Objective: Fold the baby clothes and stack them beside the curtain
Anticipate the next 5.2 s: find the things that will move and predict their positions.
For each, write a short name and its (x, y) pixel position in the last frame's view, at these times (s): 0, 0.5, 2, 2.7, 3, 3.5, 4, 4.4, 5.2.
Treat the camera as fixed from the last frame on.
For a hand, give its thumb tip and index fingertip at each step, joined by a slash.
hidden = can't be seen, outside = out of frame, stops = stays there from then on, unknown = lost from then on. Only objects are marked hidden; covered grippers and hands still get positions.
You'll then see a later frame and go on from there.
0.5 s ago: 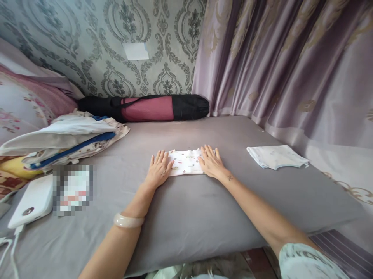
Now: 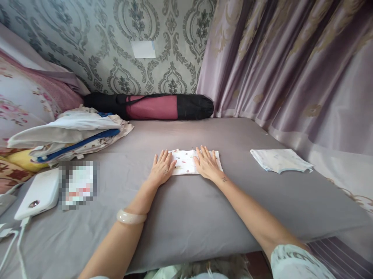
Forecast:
left hand: (175, 161)/(172, 153) (173, 162)/(172, 154) (154, 148)/(155, 144) (164, 151)/(165, 145) (175, 157)/(175, 148) (181, 164)/(181, 156) (184, 165)/(183, 156) (188, 158)/(184, 151) (188, 157)/(188, 152)
right hand: (194, 157)/(197, 149) (184, 160)/(188, 151) (159, 164)/(160, 152) (169, 163)/(168, 155) (180, 158)/(179, 148) (185, 161)/(184, 152) (191, 160)/(190, 152) (200, 156)/(204, 149) (196, 157)/(194, 151)

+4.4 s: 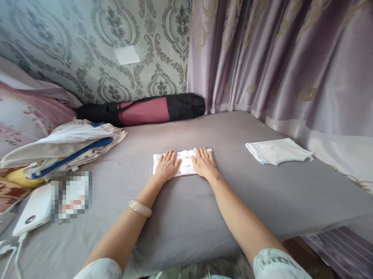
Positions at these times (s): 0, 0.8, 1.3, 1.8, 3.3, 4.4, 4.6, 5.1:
left hand: (180, 159)/(177, 151) (180, 158)/(180, 152) (167, 156)/(165, 154) (165, 157)/(164, 154) (182, 163)/(183, 155) (186, 172)/(181, 156) (180, 165)/(176, 153) (174, 163)/(170, 154)
right hand: (193, 156)/(197, 148) (188, 157)/(186, 151) (202, 151)/(201, 150) (205, 152)/(204, 150) (185, 163)/(183, 153) (191, 161)/(192, 152) (195, 158)/(197, 149) (197, 158)/(200, 150)

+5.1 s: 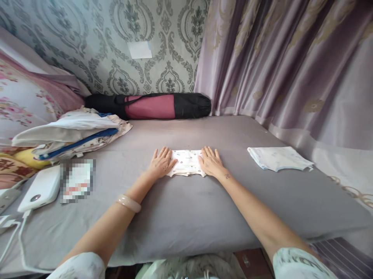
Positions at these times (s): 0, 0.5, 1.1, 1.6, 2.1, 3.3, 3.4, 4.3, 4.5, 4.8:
left hand: (176, 160)/(172, 151) (172, 159)/(172, 152) (155, 149)/(159, 147) (154, 149)/(159, 148) (154, 149)/(159, 148) (158, 150)/(162, 149) stops
right hand: (199, 157)/(202, 150) (187, 156)/(189, 149) (170, 157)/(174, 148) (160, 157)/(164, 148) (158, 157)/(162, 148) (169, 157)/(171, 150) (174, 156)/(176, 148) (188, 158)/(193, 151) (192, 155)/(196, 149) (199, 158)/(205, 150)

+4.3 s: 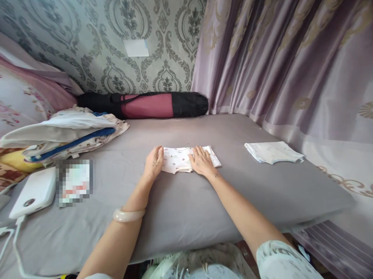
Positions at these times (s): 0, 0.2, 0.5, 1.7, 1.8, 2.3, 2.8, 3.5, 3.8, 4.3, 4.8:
white patterned baby top: (188, 159) (188, 159) (187, 159) (189, 159) (189, 158) (189, 159) (189, 158) (187, 158) (186, 159) (185, 159) (197, 154)
left hand: (162, 150)/(163, 147) (162, 150)/(163, 148) (162, 150)/(163, 148) (161, 150)/(162, 147) (161, 149)/(161, 147) (158, 150)/(160, 147) (162, 152)/(164, 146) (165, 152)/(161, 149) (165, 156)/(160, 159) (167, 158)/(161, 159) unknown
right hand: (189, 155)/(193, 149) (194, 152)/(197, 146) (200, 154)/(205, 147) (176, 154)/(180, 148) (172, 154)/(176, 147) (162, 156)/(165, 147) (174, 151)/(175, 143) (210, 149)/(208, 149) (212, 155)/(214, 159) (211, 158)/(212, 158) (224, 154)/(224, 156)

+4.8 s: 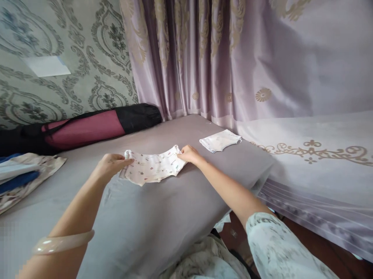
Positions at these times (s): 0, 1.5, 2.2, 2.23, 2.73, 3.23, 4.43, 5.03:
white patterned baby top: (154, 166) (221, 136) (219, 139) (219, 139) (216, 139) (217, 140) (202, 146) (218, 140)
plain white long-sleeved baby shirt: (13, 168) (13, 168) (13, 168) (13, 168) (13, 168) (13, 168) (13, 168) outside
right hand: (179, 157)/(181, 158) (238, 129)/(236, 129) (235, 133)/(234, 132) (235, 133)/(234, 132) (230, 131)/(228, 129) (224, 133)/(224, 132) (190, 141)/(189, 134) (145, 163)/(145, 160)

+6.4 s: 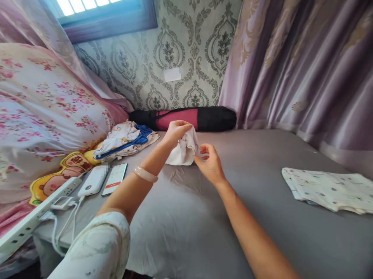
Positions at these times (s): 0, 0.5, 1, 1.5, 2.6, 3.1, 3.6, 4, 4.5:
plain white long-sleeved baby shirt: (183, 147) (192, 154) (196, 160) (201, 170) (202, 142) (203, 134) (205, 138) (182, 179) (200, 205)
left hand: (193, 126)/(191, 127) (196, 161)/(193, 153) (198, 155)/(194, 152) (180, 147)/(186, 146) (175, 110)/(172, 112) (172, 97)/(171, 101) (168, 99)/(171, 103) (103, 100)/(118, 94) (181, 149)/(180, 152)
right hand: (196, 155)/(200, 148) (203, 150)/(209, 149) (210, 153)/(211, 151) (228, 147)/(226, 148) (242, 112)/(246, 118) (244, 100)/(245, 106) (247, 92)/(245, 101) (301, 89)/(283, 103) (225, 153)/(228, 157)

